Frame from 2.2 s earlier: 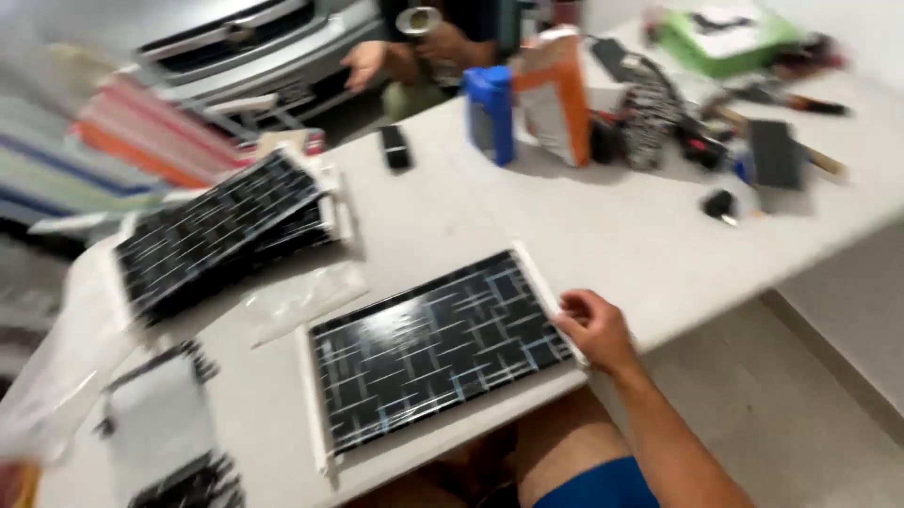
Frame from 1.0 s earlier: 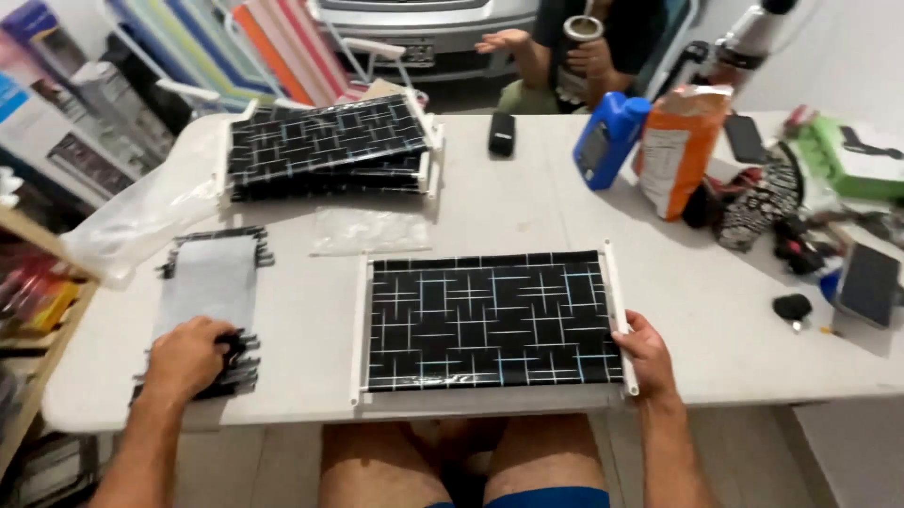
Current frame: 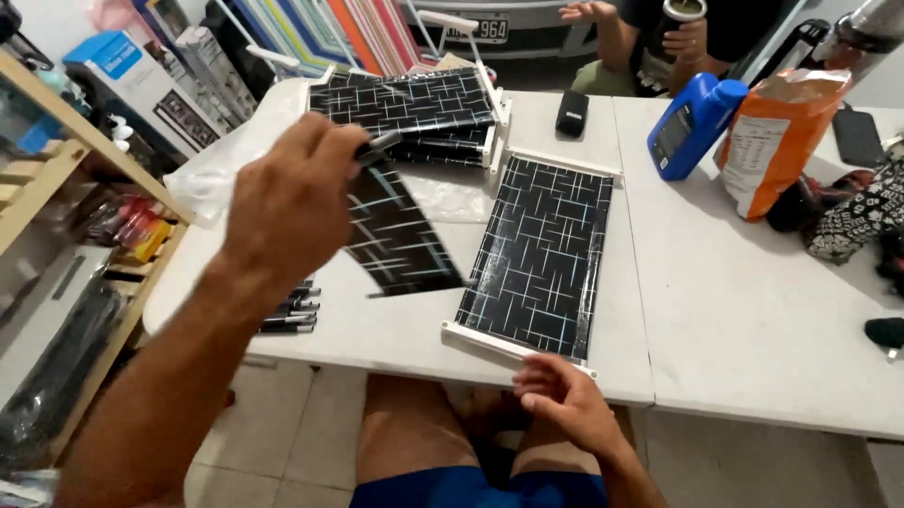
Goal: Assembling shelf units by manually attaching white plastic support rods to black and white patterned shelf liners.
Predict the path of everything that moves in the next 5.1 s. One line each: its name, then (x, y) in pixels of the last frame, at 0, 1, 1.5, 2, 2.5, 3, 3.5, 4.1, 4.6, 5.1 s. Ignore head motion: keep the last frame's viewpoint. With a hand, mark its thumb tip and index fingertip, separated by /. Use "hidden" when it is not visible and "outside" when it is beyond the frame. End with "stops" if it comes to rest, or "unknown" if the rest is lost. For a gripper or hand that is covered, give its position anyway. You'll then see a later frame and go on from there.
black patterned shelf panel with white end bars: (540, 257) (540, 257) (540, 257) (540, 257) (540, 257) (540, 257) (540, 257) (540, 257) (540, 257) (518, 291)
small black patterned side liner with rods: (395, 226) (536, 321) (529, 325) (531, 323) (525, 323) (528, 322) (531, 321) (529, 323) (534, 336) (437, 359)
left hand: (344, 157)/(357, 151) (456, 277)/(463, 243) (447, 296)/(453, 267) (447, 302)/(448, 277) (447, 304)/(446, 278) (448, 310)/(447, 286) (453, 307)/(455, 285) (453, 309)/(454, 285) (456, 311)/(449, 280) (448, 416)/(470, 403)
right hand: (526, 402)/(524, 363) (622, 344)/(657, 309) (615, 349)/(648, 318) (611, 352)/(637, 329) (611, 352)/(631, 333) (612, 350)/(632, 333) (617, 351)/(640, 333) (613, 354)/(630, 343) (605, 374)/(657, 339) (520, 445)/(534, 387)

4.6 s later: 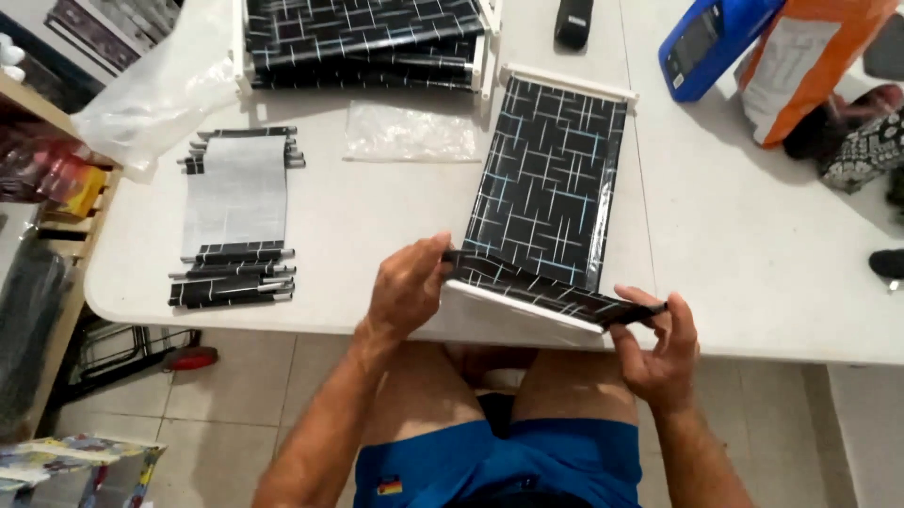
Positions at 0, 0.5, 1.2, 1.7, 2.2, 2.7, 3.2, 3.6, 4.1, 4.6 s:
black patterned shelf panel with white end bars: (548, 190) (515, 232) (511, 317) (570, 258) (572, 208) (596, 242) (587, 179) stops
small black patterned side liner with rods: (544, 292) (432, 317) (323, 338) (493, 65) (563, 46) (624, 74) (609, 36) stops
small black patterned side liner with rods: (236, 195) (236, 195) (236, 195) (236, 195) (236, 195) (240, 196) (237, 192) (274, 199) (558, 253) (596, 258)
left hand: (452, 266)/(443, 232) (445, 368)/(466, 351) (311, 376)/(350, 351) (361, 343)/(415, 317) (333, 318)/(333, 310) (257, 252)/(263, 239) (254, 251)/(257, 252) (291, 163)/(291, 161) (484, 185)/(497, 159) (495, 220)/(504, 179)
right hand: (614, 322)/(676, 288) (525, 400)/(539, 341) (653, 317)/(641, 293) (662, 379)/(668, 363) (594, 310)/(578, 320) (597, 345)/(574, 341) (564, 325)/(542, 329) (569, 359)/(553, 346) (640, 290)/(674, 242) (699, 272)/(742, 248)

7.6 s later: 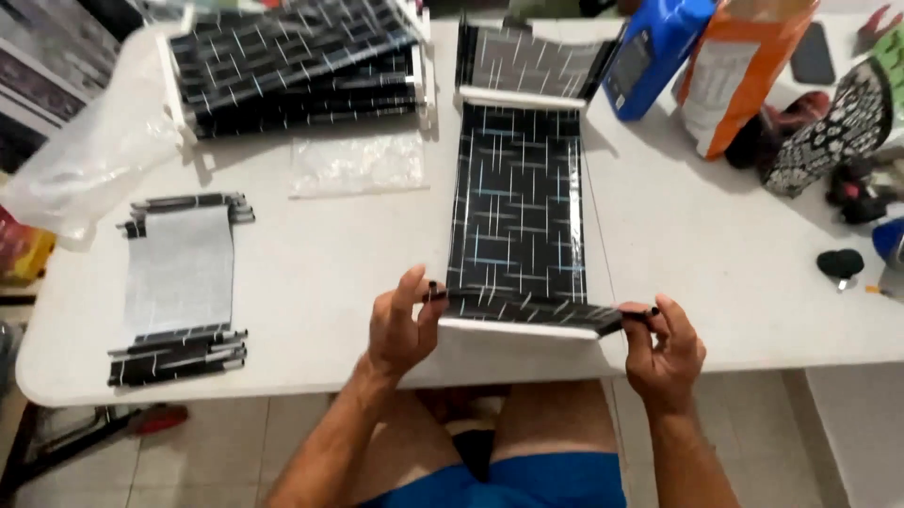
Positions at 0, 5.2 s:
black patterned shelf panel with white end bars: (290, 54) (623, 286)
left hand: (438, 295)/(426, 272) (371, 367)/(374, 371)
right hand: (632, 314)/(660, 300) (848, 247)/outside

